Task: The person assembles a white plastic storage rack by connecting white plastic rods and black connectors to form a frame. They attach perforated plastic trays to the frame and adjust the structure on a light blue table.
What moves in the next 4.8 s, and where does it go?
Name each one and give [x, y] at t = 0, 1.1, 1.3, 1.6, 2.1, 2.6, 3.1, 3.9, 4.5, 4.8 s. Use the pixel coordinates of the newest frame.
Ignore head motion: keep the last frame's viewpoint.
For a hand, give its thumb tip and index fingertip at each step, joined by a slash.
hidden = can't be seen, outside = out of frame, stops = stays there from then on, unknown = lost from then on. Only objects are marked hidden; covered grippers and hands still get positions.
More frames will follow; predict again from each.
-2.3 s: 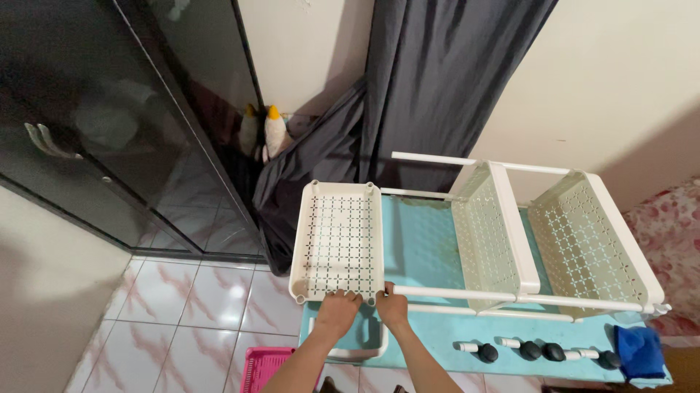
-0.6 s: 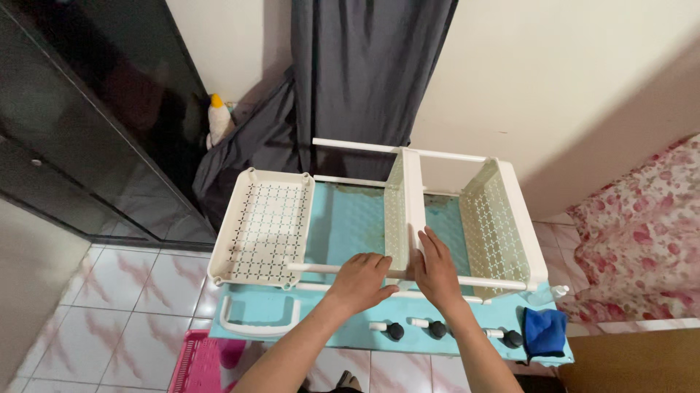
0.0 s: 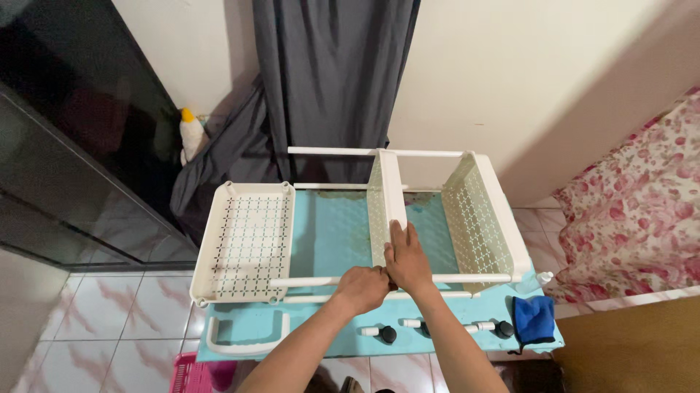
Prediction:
white plastic rod: [328, 282] [326, 276] [325, 277] [325, 277] [318, 282] [329, 311] [336, 271] [311, 235] [302, 252] [303, 253]
left hand: [390, 285]/[380, 284] [388, 287]/[378, 286] [390, 287]/[382, 288] [385, 284]/[378, 285] [388, 290]/[375, 288] [354, 259]/[360, 267] [330, 213]/[340, 214] [309, 261]/[306, 255] [292, 268]/[289, 263] [292, 268]/[289, 261]
right hand: [388, 244]/[396, 220] [387, 244]/[395, 220] [387, 244]/[395, 220] [387, 243]/[395, 220] [388, 244]/[396, 220] [390, 251]/[399, 234] [335, 320]/[337, 313] [312, 287]/[317, 270] [298, 277]/[300, 263] [297, 279]/[299, 263]

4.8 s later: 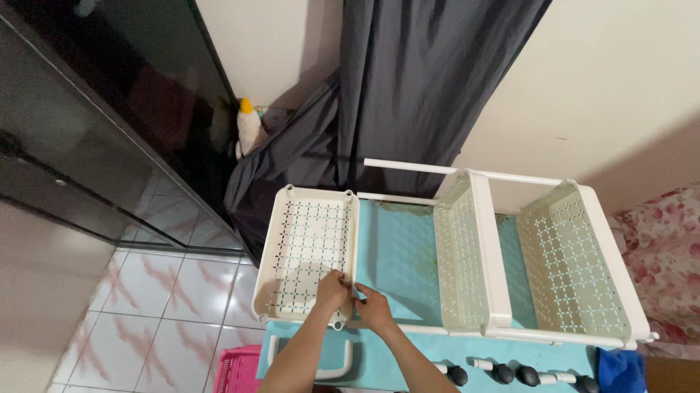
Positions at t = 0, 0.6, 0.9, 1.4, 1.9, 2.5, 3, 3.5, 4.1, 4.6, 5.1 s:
white plastic rod: [402, 327] [402, 327] [409, 338] [408, 341] [405, 335] [406, 342] [406, 339] [471, 305] [442, 284] [339, 260] [335, 267]
left hand: [346, 283]/[342, 274] [354, 288]/[350, 276] [407, 341]/[406, 324] [438, 343]/[435, 322] [441, 337]/[434, 325] [446, 337]/[433, 325] [435, 316]/[437, 303] [450, 283]/[446, 269] [425, 293]/[420, 272] [339, 272]/[334, 268] [335, 284]/[333, 281]
right hand: [355, 299]/[356, 281] [387, 311]/[388, 294] [425, 333]/[421, 321] [459, 346]/[468, 327] [444, 330]/[448, 326] [444, 328]/[446, 324] [456, 332]/[464, 317] [437, 342]/[443, 320] [413, 316]/[413, 314] [365, 300]/[366, 286] [352, 298]/[355, 282]

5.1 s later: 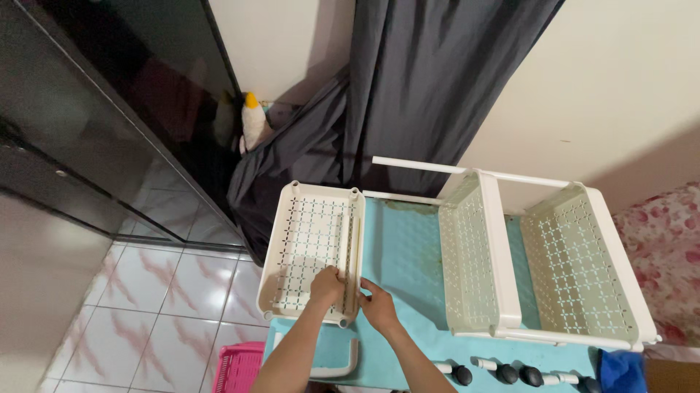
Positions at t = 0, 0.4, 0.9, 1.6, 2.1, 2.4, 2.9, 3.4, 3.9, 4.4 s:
white plastic rod: [418, 165] [418, 165] [418, 165] [418, 165] [418, 165] [417, 161] [406, 170] stops
left hand: [341, 279]/[339, 276] [348, 281]/[341, 271] [347, 280]/[342, 267] [388, 237]/[378, 215] [450, 204]/[445, 185] [459, 188]/[452, 172] [450, 178]/[450, 173] stops
right hand: [359, 293]/[361, 278] [357, 295]/[360, 276] [356, 296]/[361, 277] [418, 257]/[424, 231] [477, 199]/[482, 180] [471, 174]/[473, 158] [461, 178]/[462, 165] stops

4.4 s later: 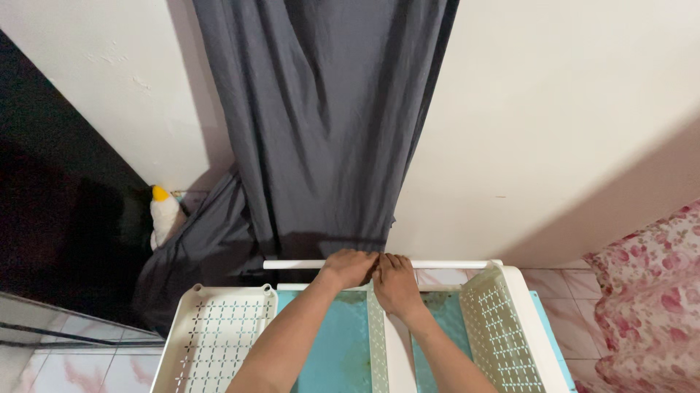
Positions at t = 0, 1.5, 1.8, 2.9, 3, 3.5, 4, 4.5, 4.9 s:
white perforated plastic tray: [219, 344] [219, 344] [219, 344] [219, 344] [219, 344] [219, 344] [219, 344] [219, 344] [222, 365]
white plastic rod: [317, 264] [320, 328] [312, 342] [250, 374] [252, 372] [255, 374] [253, 376] [249, 371] [249, 371]
left hand: [370, 270]/[371, 261] [335, 268]/[339, 264] [305, 273]/[310, 270] [252, 380]/[248, 363] [253, 380]/[250, 363] [255, 376]/[254, 361] [258, 375]/[247, 364] [200, 373]/[185, 359] [158, 390]/[150, 381]
right hand: [378, 269]/[382, 254] [358, 294]/[358, 283] [311, 370]/[319, 361] outside outside outside outside/[276, 392] [287, 373]/[291, 367] [274, 383]/[283, 371]

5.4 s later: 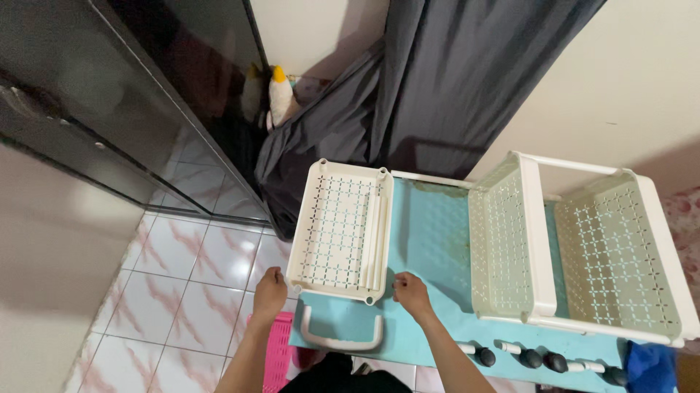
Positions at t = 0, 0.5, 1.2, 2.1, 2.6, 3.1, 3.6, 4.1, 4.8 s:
white perforated plastic tray: [342, 229] [342, 229] [342, 229] [342, 229] [342, 229] [342, 229] [341, 229] [345, 248] [348, 266]
white U-shaped plastic handle: [340, 345] [346, 336] [347, 320] [315, 242] [316, 259] [313, 250] [312, 240] stops
left hand: [279, 272]/[279, 268] [308, 311]/[300, 310] [310, 306]/[305, 305] [325, 206]/[331, 196] [326, 204]/[329, 201] [325, 210]/[328, 189] [292, 252]/[297, 246] [293, 277]/[296, 269] [293, 300]/[294, 288]
right hand: [396, 281]/[393, 278] [380, 317]/[384, 317] [386, 314]/[387, 306] [332, 267]/[332, 268] [324, 267]/[323, 271] [343, 265]/[348, 263] [378, 269]/[383, 259] [388, 293]/[386, 282] [389, 317]/[394, 304]

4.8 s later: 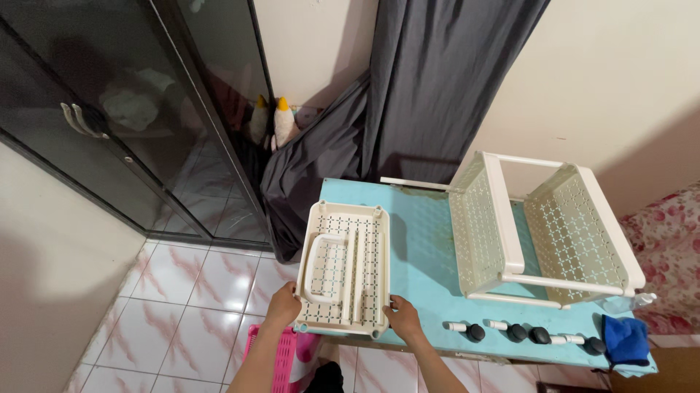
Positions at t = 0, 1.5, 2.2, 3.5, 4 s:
white perforated plastic tray: [345, 269] [319, 256] stops
white plastic rod: [416, 183] [416, 183] [416, 183] [400, 201] [399, 199]
left hand: [296, 294]/[297, 284] [407, 205]/[407, 180] [434, 187]/[429, 173] [438, 203]/[438, 204] [442, 201]/[437, 203]
right hand: [385, 305]/[388, 295] [443, 208]/[455, 188] [470, 168]/[480, 149] [461, 175]/[461, 164] [462, 174]/[461, 163]

